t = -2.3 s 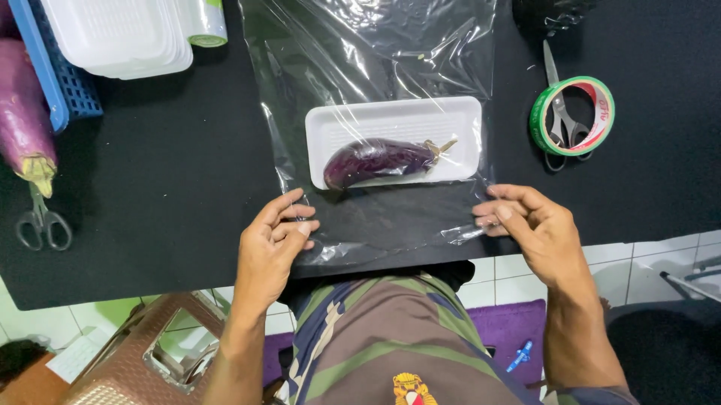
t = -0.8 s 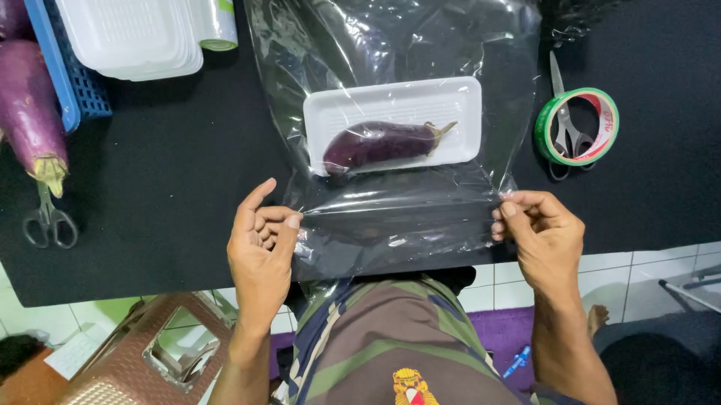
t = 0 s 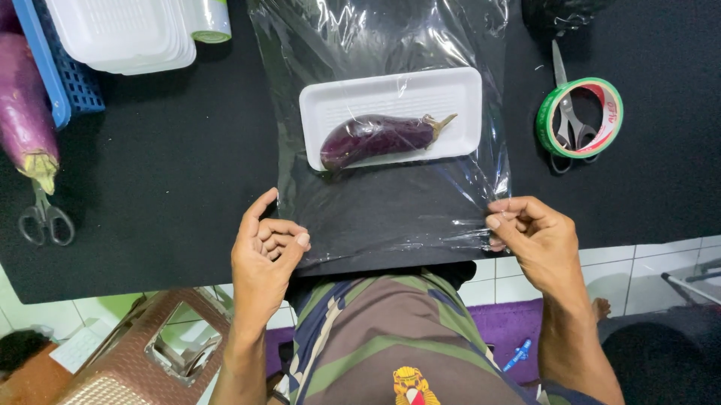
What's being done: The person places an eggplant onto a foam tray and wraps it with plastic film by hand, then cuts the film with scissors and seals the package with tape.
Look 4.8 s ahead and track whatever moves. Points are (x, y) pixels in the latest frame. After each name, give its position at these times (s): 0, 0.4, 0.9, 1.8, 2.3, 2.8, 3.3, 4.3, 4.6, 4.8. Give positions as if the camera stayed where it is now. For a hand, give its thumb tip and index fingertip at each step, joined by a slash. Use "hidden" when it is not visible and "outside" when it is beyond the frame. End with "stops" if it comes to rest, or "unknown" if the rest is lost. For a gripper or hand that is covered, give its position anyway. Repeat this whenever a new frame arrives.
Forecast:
white foam tray: (391, 118) (391, 118) (391, 118) (385, 117) (386, 121) (386, 117) (395, 96) (403, 70) stops
small purple eggplant: (377, 138) (377, 138) (377, 138) (380, 133) (384, 132) (385, 120) (390, 79) (387, 49) (388, 53) (390, 48)
clear plastic film sheet: (389, 129) (386, 130) (384, 133) (383, 113) (381, 105) (380, 92) (385, 56) (387, 27) (388, 28) (386, 22)
left hand: (304, 236)/(272, 192) (293, 238)/(275, 197) (278, 244)/(265, 208) (366, 178)/(375, 137) (361, 161)/(372, 126) (364, 156)/(366, 103) (354, 109)/(359, 48) (349, 94)/(357, 23) (340, 94)/(344, 59) (335, 85)/(347, 52)
right hand: (492, 219)/(494, 206) (495, 223)/(494, 214) (509, 235)/(508, 226) (453, 162)/(451, 140) (438, 155)/(432, 128) (443, 146)/(432, 115) (460, 97)/(438, 62) (456, 87)/(454, 11) (455, 83)/(459, 4) (452, 70)/(464, 6)

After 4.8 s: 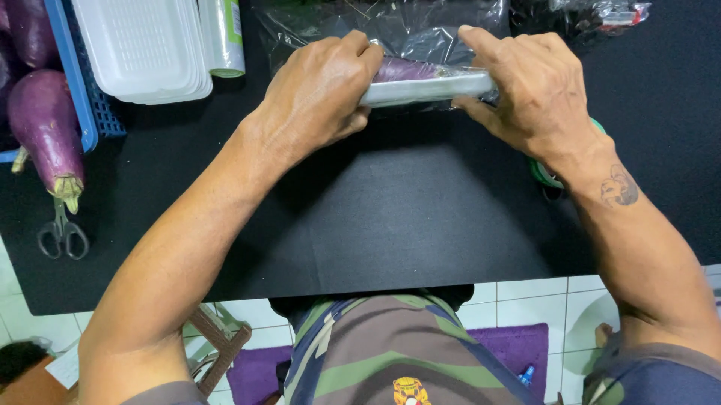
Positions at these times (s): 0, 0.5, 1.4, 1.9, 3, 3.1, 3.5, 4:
white foam tray: (412, 89) (403, 147) (406, 162) stops
small purple eggplant: (401, 70) (406, 131) (393, 157) stops
clear plastic film sheet: (397, 47) (391, 82) (399, 99) (403, 98) (403, 98) (401, 95) (408, 92) (409, 92)
left hand: (349, 102)/(362, 72) (377, 128)/(391, 113) (295, 149)/(268, 115) (300, 157)/(293, 156) (280, 175)/(284, 153) (298, 181)/(293, 157) (287, 196)/(295, 177) (298, 110)/(298, 124)
right hand: (457, 90)/(468, 35) (490, 121)/(471, 108) (493, 166)/(503, 157) (489, 166)/(497, 164) (496, 157)/(500, 152) (495, 155)/(499, 153) (501, 152)/(503, 154) (494, 152)/(498, 154)

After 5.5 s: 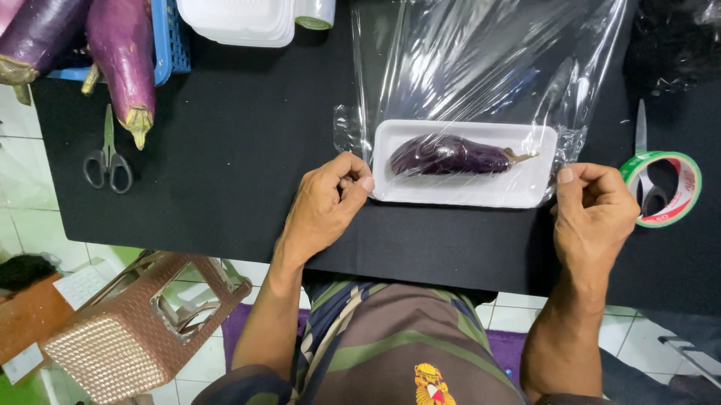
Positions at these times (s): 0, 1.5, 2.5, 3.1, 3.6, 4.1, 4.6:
small purple eggplant: (451, 155) (425, 144) (423, 149) (462, 147) stops
left hand: (370, 179)/(368, 185) (337, 197)/(345, 193) (367, 159)/(360, 171) (326, 152)/(342, 157) (367, 162)/(364, 156) (360, 150)/(362, 151) (344, 167)/(355, 149)
right hand: (569, 168)/(575, 168) (430, 157)/(442, 125) (428, 161)/(440, 134) (606, 181)/(606, 159) (559, 188)/(557, 187) (594, 180)/(577, 176) (505, 150)/(518, 128)

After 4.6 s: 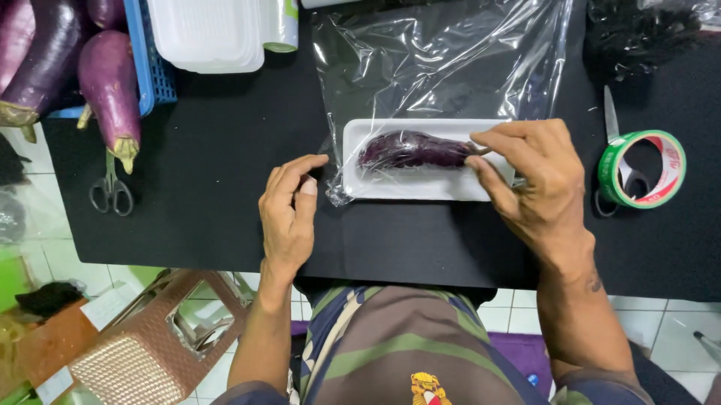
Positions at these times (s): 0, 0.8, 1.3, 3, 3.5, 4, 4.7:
white foam tray: (430, 160) (430, 160) (430, 160) (439, 162) (450, 165) (447, 164) (437, 168)
clear plastic film sheet: (437, 90) (436, 81) (434, 85) (455, 82) (468, 79) (466, 80) (445, 86)
left hand: (320, 182)/(330, 164) (324, 178)/(324, 172) (328, 138)/(318, 110) (384, 113)/(389, 102) outside unknown
right hand: (471, 153)/(481, 131) (511, 131)/(511, 105) (565, 83)/(563, 95) (473, 211)/(462, 203) (456, 203)/(446, 201) (456, 217)/(447, 210) (561, 95)/(575, 77)

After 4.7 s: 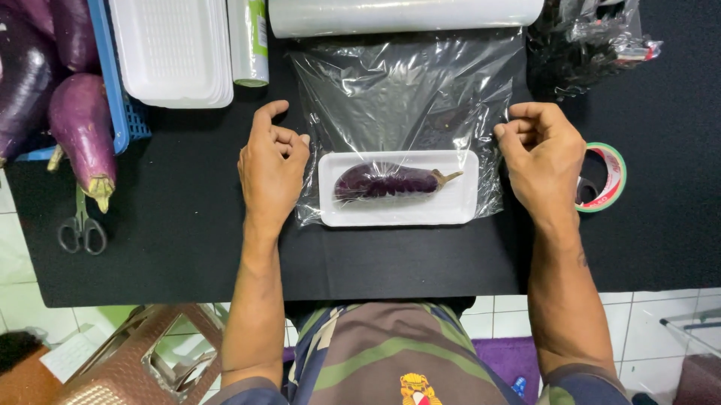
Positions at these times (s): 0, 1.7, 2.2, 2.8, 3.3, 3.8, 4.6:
clear plastic film sheet: (403, 118) (406, 119) (406, 119) (406, 119) (406, 119) (381, 114) (368, 114)
large roll of plastic film: (406, 15) outside (421, 4) (424, 9) (412, 15) (400, 20) (400, 20)
green tape roll: (596, 177) (596, 177) (596, 177) (663, 219) (652, 226) stops
long-bladed black-handled scissors: (586, 191) (586, 191) (586, 191) (586, 191) (570, 186) (617, 191) (571, 170)
left hand: (301, 140)/(286, 108) (340, 154)/(341, 127) (401, 59)/(401, 12) (394, 45)/outside (385, 65)/outside (496, 109)/(515, 117) (474, 116)/(495, 131)
right hand: (503, 127)/(513, 111) outside (545, 193)/(598, 138) (615, 204)/(647, 190) (565, 217)/(583, 213) (624, 232)/(609, 194) (578, 195)/(550, 175)

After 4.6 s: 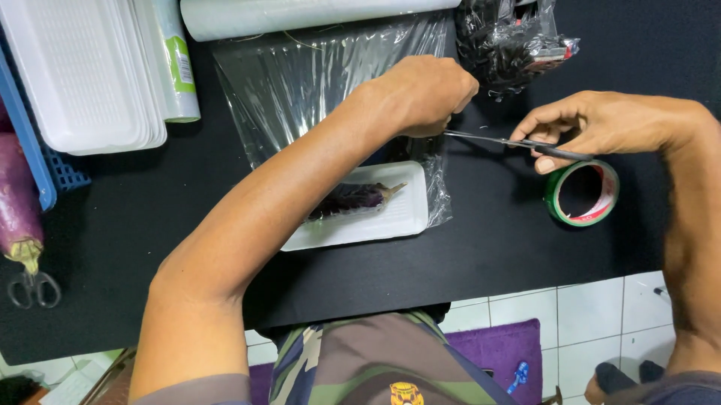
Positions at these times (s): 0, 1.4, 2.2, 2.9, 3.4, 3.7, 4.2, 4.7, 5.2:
clear plastic film sheet: (327, 110) (321, 105) (321, 107) (320, 106) (320, 106) (321, 107) (356, 133) stops
long-bladed black-handled scissors: (518, 144) (504, 142) (490, 134) (482, 135) (466, 136) (462, 136) (438, 140) (427, 152) (401, 161)
left hand: (425, 100)/(448, 113) (440, 118)/(460, 132) (448, 124)/(464, 116) (445, 113)/(467, 112) (452, 102)/(470, 110) (460, 119)/(482, 93) (372, 98)/(396, 78) (369, 100)/(393, 76) (368, 96)/(392, 72)
right hand: (536, 169)/(510, 152) (511, 170)/(484, 145) (507, 163)/(481, 134) (506, 157)/(485, 139) (491, 161)/(465, 135) (491, 157)/(465, 140) (480, 162)/(452, 139) (479, 165)/(457, 149) (456, 174)/(431, 151)

